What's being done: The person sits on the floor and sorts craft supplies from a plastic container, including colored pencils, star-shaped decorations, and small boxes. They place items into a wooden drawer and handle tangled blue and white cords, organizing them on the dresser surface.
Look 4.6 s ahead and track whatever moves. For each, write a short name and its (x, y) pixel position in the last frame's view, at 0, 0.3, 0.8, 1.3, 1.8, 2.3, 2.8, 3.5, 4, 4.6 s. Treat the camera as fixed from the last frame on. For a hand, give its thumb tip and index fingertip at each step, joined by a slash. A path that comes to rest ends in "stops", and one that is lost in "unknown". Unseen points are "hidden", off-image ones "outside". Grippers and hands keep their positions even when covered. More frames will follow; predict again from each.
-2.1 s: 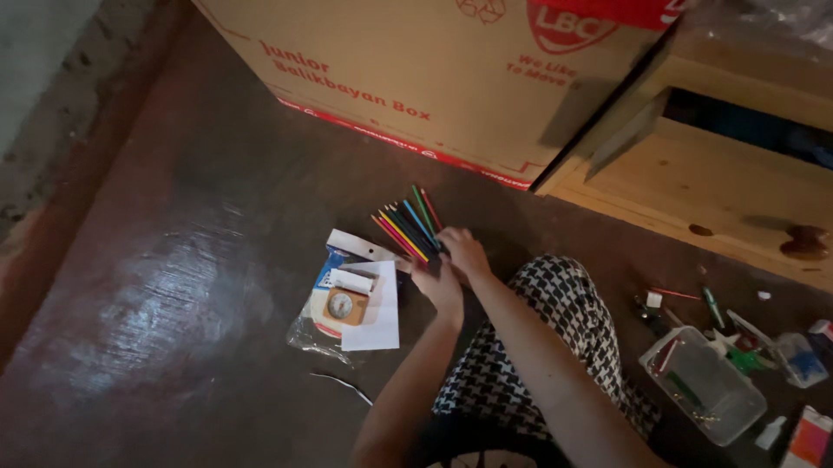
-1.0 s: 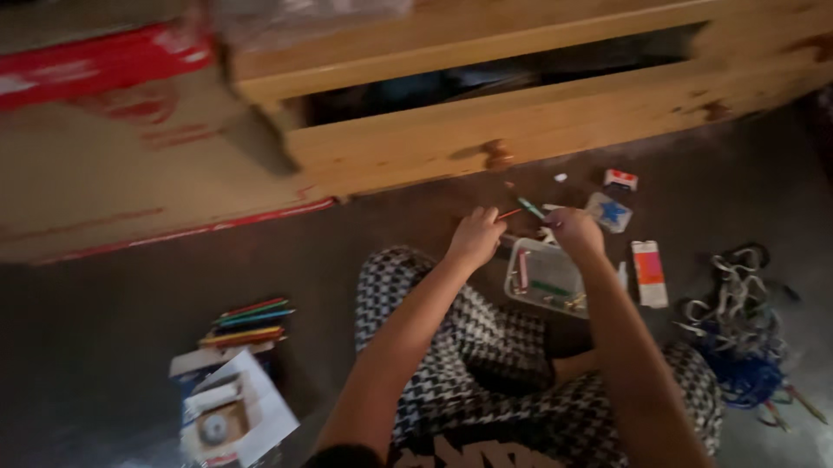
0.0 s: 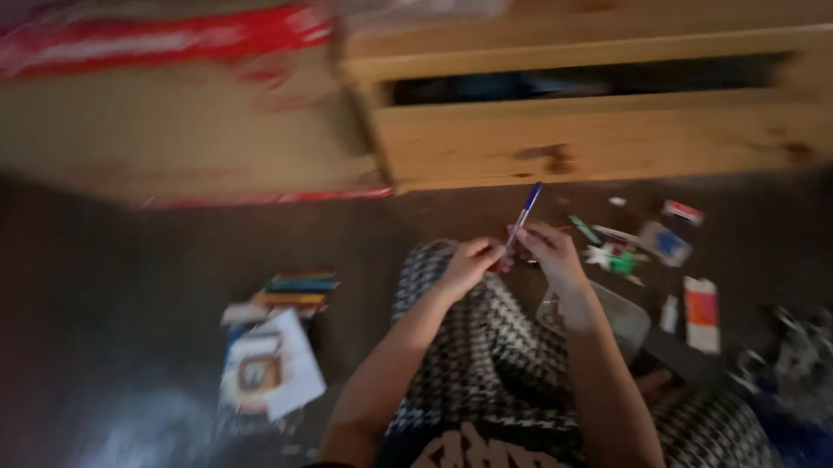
clear plastic container: (601, 321) (601, 321) (601, 321) (593, 293) (614, 291) (634, 287) (622, 285) stops
blue-capped pen: (522, 218) (480, 235) (634, 254) (655, 267) (627, 272) (642, 272) (613, 261) stops
green nail clipper: (584, 230) (584, 230) (584, 230) (584, 230) (584, 230) (584, 230) (584, 230) (600, 209) (618, 225) (586, 182)
silver nail clipper: (616, 234) (616, 234) (616, 234) (616, 234) (616, 234) (616, 234) (616, 234) (623, 238) (659, 235) (588, 177)
left hand: (504, 247)/(509, 255) (442, 274)/(449, 278) (516, 259)/(514, 258) (552, 259)/(558, 247) (580, 263)/(584, 255) (609, 285)/(603, 263) (606, 308)/(613, 307) (598, 209)/(608, 202) (620, 229)/(619, 217) (607, 178)/(605, 187)
right hand: (526, 234)/(517, 231) (485, 250)/(480, 246) (631, 261)/(635, 251) (645, 278)/(650, 264) (630, 283)/(628, 275) (645, 283)/(651, 280) (616, 266)/(621, 262) (667, 241)/(662, 230) (708, 243)/(701, 231) (669, 216)/(684, 210)

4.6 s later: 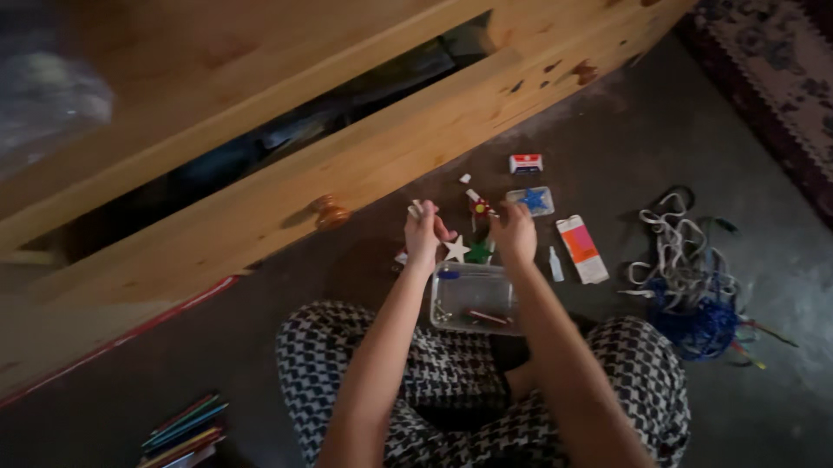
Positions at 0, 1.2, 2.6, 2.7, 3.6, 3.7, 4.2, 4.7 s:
green and gold star decoration: (478, 254) (478, 254) (474, 260) (465, 274) (444, 306) (444, 306) (444, 306) hidden
red flower decoration: (479, 208) (479, 208) (479, 208) (479, 208) (465, 235) (464, 286) (445, 307) (445, 307)
green nail clipper: (418, 211) (495, 311) (475, 313) (475, 313) (475, 313) (475, 313) (475, 313) hidden
silver nail clipper: (416, 207) (499, 314) (475, 315) (475, 315) (475, 315) (475, 315) (475, 315) hidden
white twist tie: (459, 211) (459, 211) (459, 211) (459, 211) (459, 211) (459, 211) (442, 203) (388, 230)
small white scrap: (465, 178) (465, 178) (465, 178) (465, 178) (465, 178) (465, 178) (465, 178) (445, 202)
left hand: (428, 205)/(432, 211) (494, 324)/(493, 309) (452, 261)/(460, 258) (441, 250)/(448, 247) (473, 251)/(466, 241) (463, 299)/(463, 287) (443, 215)/(438, 207) (395, 221)/(396, 226)
right hand: (492, 215)/(501, 204) (501, 226)/(510, 223) (481, 261)/(477, 251) (469, 283)/(466, 267) (515, 229)/(515, 225) (536, 224)/(540, 222) (517, 233)/(519, 222) (435, 207)/(432, 200)

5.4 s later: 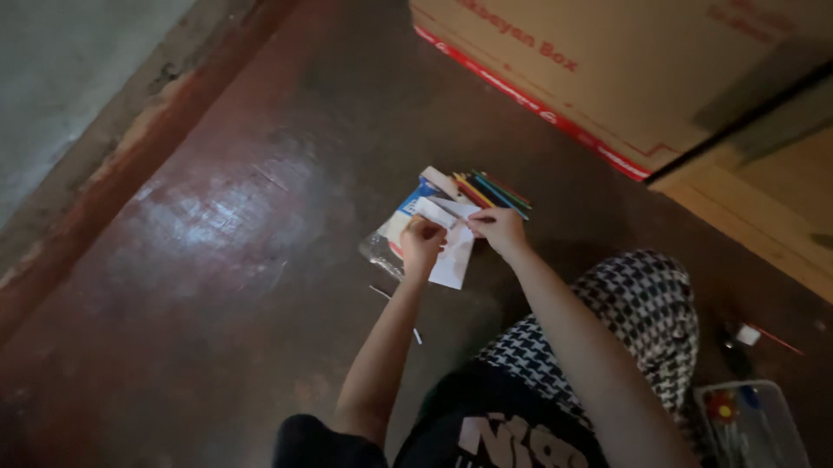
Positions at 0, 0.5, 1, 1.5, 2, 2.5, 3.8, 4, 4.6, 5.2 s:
small red and white box: outside outside outside outside outside outside outside outside outside (773, 384)
small clear case with blue star: outside outside outside outside outside outside outside outside outside (808, 433)
thin red stick: (777, 339) (777, 339) (777, 339) (773, 311) (772, 355) (734, 392) hidden hidden hidden hidden
small black and white item: (742, 347) (742, 347) (736, 341) (734, 332) (766, 389) hidden hidden hidden hidden hidden
left hand: (445, 230)/(441, 230) (581, 240)/(572, 236) (721, 341)/(755, 332) (720, 329)/(739, 320) (759, 398)/(767, 384) (747, 419)/(757, 403) outside outside outside (765, 367)/(793, 385)
right hand: (473, 221)/(472, 216) (631, 232)/(636, 223) outside (783, 334)/(788, 321) (795, 353)/(805, 347) (744, 403)/(743, 398) outside outside outside (774, 453)/(818, 432)

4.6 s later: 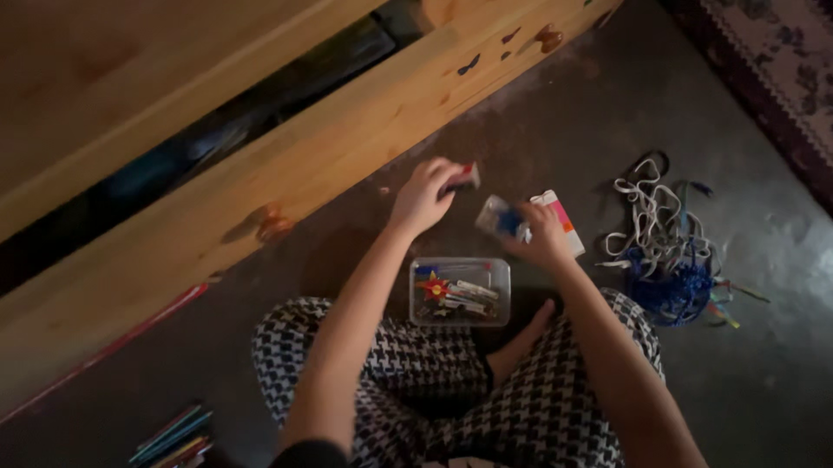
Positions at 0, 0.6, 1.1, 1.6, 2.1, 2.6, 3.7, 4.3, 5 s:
clear plastic container: (459, 291) (459, 291) (459, 291) (459, 291) (459, 291) (467, 288) (565, 183) (311, 160) hidden
small red and white box: (461, 178) (436, 284) (439, 276) (442, 274) (440, 276) (440, 276) (490, 194) (246, 158) hidden
small clear case with blue star: (502, 221) (474, 290) (480, 284) (480, 284) (480, 284) hidden (573, 166) (296, 125) hidden
small white glue bottle: (520, 291) (520, 291) (520, 291) (499, 250) (464, 307) hidden hidden hidden hidden
white, orange and pink packet: (561, 222) (561, 222) (561, 222) (561, 222) (552, 225) (467, 300) (562, 227) (292, 167) hidden
wooden drawer with round knob: (260, 199) (260, 199) (260, 199) (260, 199) (260, 199) (260, 199) (240, 354) (220, 421) (180, 310)
left hand: (451, 194)/(457, 170) (419, 286)/(437, 274) (422, 285)/(435, 275) (425, 279)/(437, 268) (421, 269)/(414, 249) (424, 267)/(418, 260) (271, 315)/(232, 302) (296, 360)/(259, 336) (219, 268)/(192, 234)
right hand: (505, 241)/(518, 204) (494, 300)/(483, 263) (494, 282)/(497, 247) (505, 260)/(510, 242) (548, 236)/(561, 222) (478, 280)/(472, 278) (635, 179)/(617, 181) (352, 130)/(336, 91) (488, 107)/(485, 119)

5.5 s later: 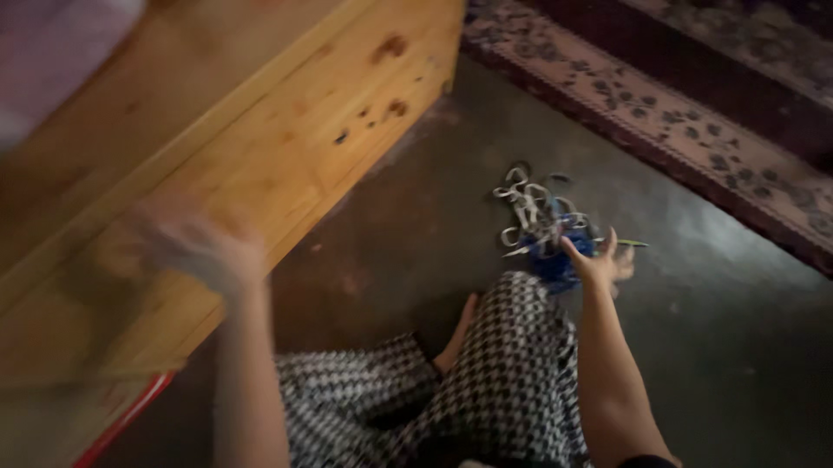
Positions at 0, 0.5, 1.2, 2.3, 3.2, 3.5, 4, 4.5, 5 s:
tangled blue and white cords: (547, 234) (546, 238) (536, 197) (670, 205) (577, 164) (384, 270) outside outside outside
wooden drawer with round knob: (202, 221) hidden hidden hidden hidden outside stops
left hand: (234, 199)/(170, 184) (529, 221)/(521, 223) (536, 187)/(548, 189) (689, 192)/(673, 201) (568, 160)/(578, 172) (391, 262)/(369, 238) outside outside outside
right hand: (563, 247)/(611, 235) (515, 250)/(530, 222) (532, 210)/(546, 153) (728, 341)/(762, 342) (623, 239)/(613, 225) (448, 245)/(394, 231) outside outside outside

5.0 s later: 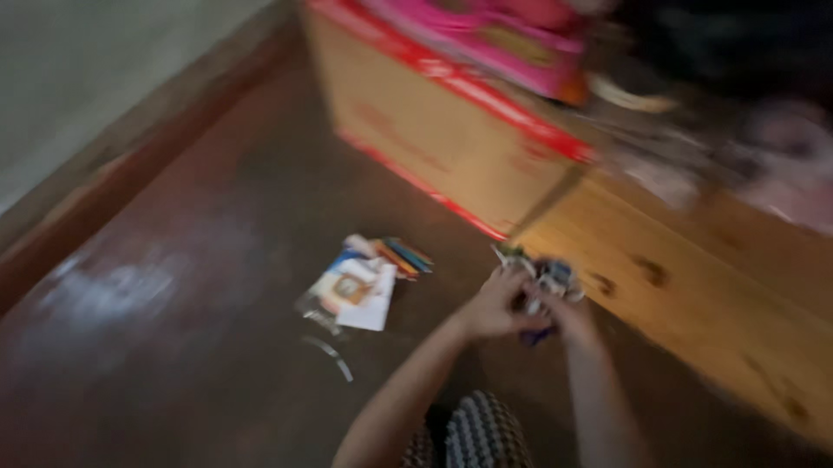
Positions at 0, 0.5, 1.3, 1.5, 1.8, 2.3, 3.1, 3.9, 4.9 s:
bunch of colored pencils: (402, 257) (402, 257) (402, 257) (398, 234) (415, 240) (412, 240) (632, 268) outside (656, 320)
tangled blue and white cords: (540, 289) (755, 210) hidden hidden hidden hidden outside stops
wooden drawer with round knob: (653, 266) (653, 266) (653, 266) (653, 266) (653, 266) (653, 266) (653, 266) (661, 303) (568, 376)
left hand: (537, 315)/(536, 281) (548, 233)/(549, 228) (349, 325)/(337, 333) (345, 322)/(333, 328) (342, 326)/(335, 330) (359, 305)/(371, 300) (563, 280)/(574, 274) (616, 335)/(613, 337) (542, 419)/(538, 411)
right hand: (531, 290)/(538, 271) (773, 193)/outside (416, 247)/(426, 226) (407, 251)/(417, 224) (417, 245)/(419, 239) (410, 252)/(413, 247) (593, 275)/(603, 281) outside (654, 351)/(656, 327)

